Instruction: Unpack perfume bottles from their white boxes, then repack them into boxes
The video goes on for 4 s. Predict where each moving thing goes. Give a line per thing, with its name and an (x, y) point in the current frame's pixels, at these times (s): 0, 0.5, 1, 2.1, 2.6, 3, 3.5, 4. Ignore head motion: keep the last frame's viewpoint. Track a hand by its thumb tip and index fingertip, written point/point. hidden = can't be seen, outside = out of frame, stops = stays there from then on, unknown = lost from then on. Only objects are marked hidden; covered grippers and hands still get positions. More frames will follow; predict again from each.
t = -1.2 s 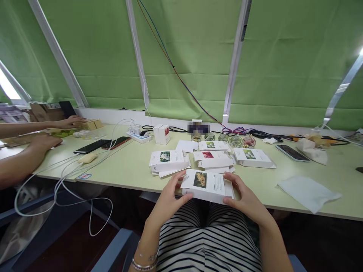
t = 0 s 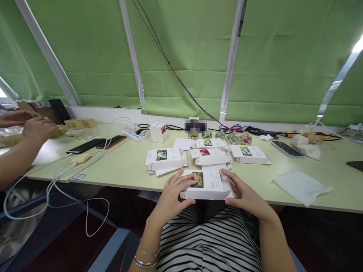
white perfume box with yellow flower picture: (205, 184) (204, 186) (204, 185) (204, 185) (203, 186) (202, 185) (215, 183) (254, 170)
right hand: (226, 198)/(222, 171) (226, 200)/(220, 173) (223, 195)/(224, 184) (225, 184)/(221, 182) (224, 185)/(221, 184) (224, 186)/(220, 177) (225, 201)/(222, 169) (246, 180)/(251, 165)

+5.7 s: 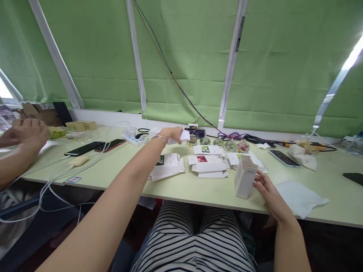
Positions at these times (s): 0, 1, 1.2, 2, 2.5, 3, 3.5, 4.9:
plain white inner box liner: (184, 135) (202, 197) (201, 198) (202, 196) (200, 198) (201, 201) (201, 201) (197, 198)
left hand: (184, 141)/(185, 128) (194, 215)/(189, 178) (193, 215)/(191, 182) (186, 207)/(185, 178) (183, 198)/(189, 184) (196, 218)/(196, 188) (187, 208)/(199, 191) (185, 190)/(190, 185)
right hand: (256, 179)/(254, 169) (206, 217)/(206, 182) (212, 209)/(212, 181) (212, 211)/(211, 184) (214, 206)/(207, 190) (211, 219)/(210, 187) (206, 209)/(209, 184) (207, 213)/(210, 184)

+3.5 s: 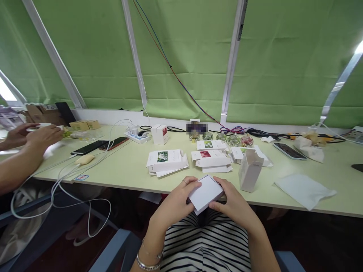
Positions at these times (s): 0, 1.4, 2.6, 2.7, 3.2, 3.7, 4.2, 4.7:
white perfume box with yellow flower picture: (250, 171) (250, 171) (250, 171) (250, 171) (250, 171) (227, 178) (209, 192) (210, 191)
plain white inner box liner: (205, 194) (201, 192) (199, 194) (200, 195) (198, 197) (189, 193) (175, 188) (182, 182)
left hand: (192, 201)/(204, 185) (189, 185)/(194, 179) (208, 224)/(203, 189) (207, 224)/(203, 186) (205, 224)/(200, 182) (199, 226)/(202, 196) (187, 219)/(196, 184) (197, 206)/(199, 181)
right hand: (211, 202)/(213, 178) (212, 205)/(214, 178) (206, 220)/(204, 186) (208, 220)/(205, 186) (228, 206)/(238, 173) (223, 194)/(227, 163) (211, 216)/(204, 174) (209, 216)/(203, 173)

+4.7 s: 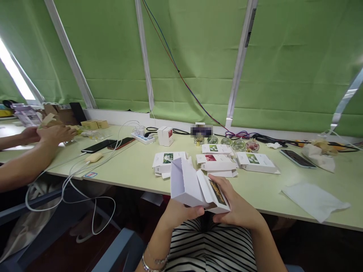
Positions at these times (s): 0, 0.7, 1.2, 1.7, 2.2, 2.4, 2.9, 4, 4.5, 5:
white perfume box with yellow flower picture: (216, 195) (216, 199) (220, 196) (224, 190) (253, 178) (260, 174) (261, 171) stops
plain white inner box liner: (188, 184) (193, 187) (195, 188) (221, 190) (256, 169) (263, 166) (264, 163) stops
round glass perfume bottle: (199, 140) (199, 140) (199, 140) (199, 140) (199, 140) (199, 140) (199, 140) (200, 138) (208, 135) (215, 183)
left hand: (203, 208)/(205, 184) (208, 217)/(214, 188) (198, 219)/(189, 168) (225, 205)/(225, 195) (222, 196)/(221, 174) (212, 192)/(215, 184) (215, 195)/(218, 189) (204, 133)/(202, 132) (210, 140)/(208, 121) (211, 161)/(217, 147)
right hand: (214, 220)/(209, 176) (214, 224)/(208, 179) (215, 219)/(212, 177) (219, 212)/(218, 173) (250, 185)/(257, 182) (255, 181)/(265, 180) (255, 181)/(282, 175) (270, 187)/(278, 182) (248, 185)/(256, 175) (218, 186)/(218, 180)

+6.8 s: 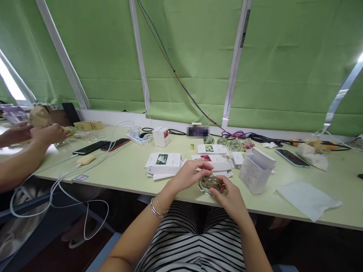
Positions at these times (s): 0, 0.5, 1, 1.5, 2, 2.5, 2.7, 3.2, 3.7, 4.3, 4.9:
white perfume box with yellow flower picture: (256, 172) (256, 172) (256, 172) (256, 172) (256, 172) (256, 172) (256, 172) (256, 170) (219, 184) stops
plain white inner box liner: (258, 162) (258, 162) (258, 162) (258, 162) (258, 162) (258, 162) (258, 162) (259, 161) hidden hidden (227, 173)
round glass perfume bottle: (210, 184) (210, 184) (210, 183) (209, 183) (209, 184) (211, 184) (212, 183) (209, 185) (224, 164) (225, 172) hidden
gold perfume cap: (192, 147) (192, 147) (198, 153) (204, 159) (211, 165) (210, 177) (210, 175) (210, 173) (227, 158) (223, 163) hidden
left hand: (210, 171)/(214, 170) (211, 173)/(216, 172) (201, 136)/(204, 134) (199, 150)/(199, 147) (209, 159)/(214, 158) (202, 175)/(217, 172) (203, 177)/(218, 172) (213, 188)/(210, 172) (225, 171)/(229, 156) (221, 173)/(232, 166) (222, 175)/(224, 177)
right hand: (212, 188)/(213, 180) (212, 187)/(213, 179) (212, 187)/(213, 180) (212, 187)/(213, 180) (212, 187)/(212, 179) (212, 188)/(211, 179) (212, 187)/(212, 179) (250, 176)/(268, 172) (223, 187)/(221, 175) stops

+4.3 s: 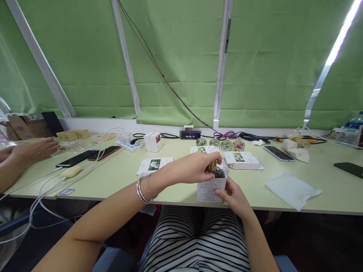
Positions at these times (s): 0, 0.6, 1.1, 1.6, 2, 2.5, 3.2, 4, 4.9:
gold perfume cap: (213, 165) hidden hidden (212, 173) hidden hidden hidden hidden hidden
left hand: (212, 174)/(222, 167) (213, 177)/(215, 178) (210, 181)/(221, 173) (204, 180)/(204, 171) (203, 173)/(205, 175) (200, 171)/(200, 174) (200, 173)/(199, 176) (200, 174)/(199, 177) (213, 181)/(216, 174)
right hand: (216, 188)/(214, 176) (216, 189)/(214, 176) (217, 188)/(224, 170) (221, 187)/(222, 173) (224, 173)/(229, 177) (224, 174)/(220, 174) (224, 174)/(220, 176) (222, 173)/(218, 176) (224, 168)/(217, 168)

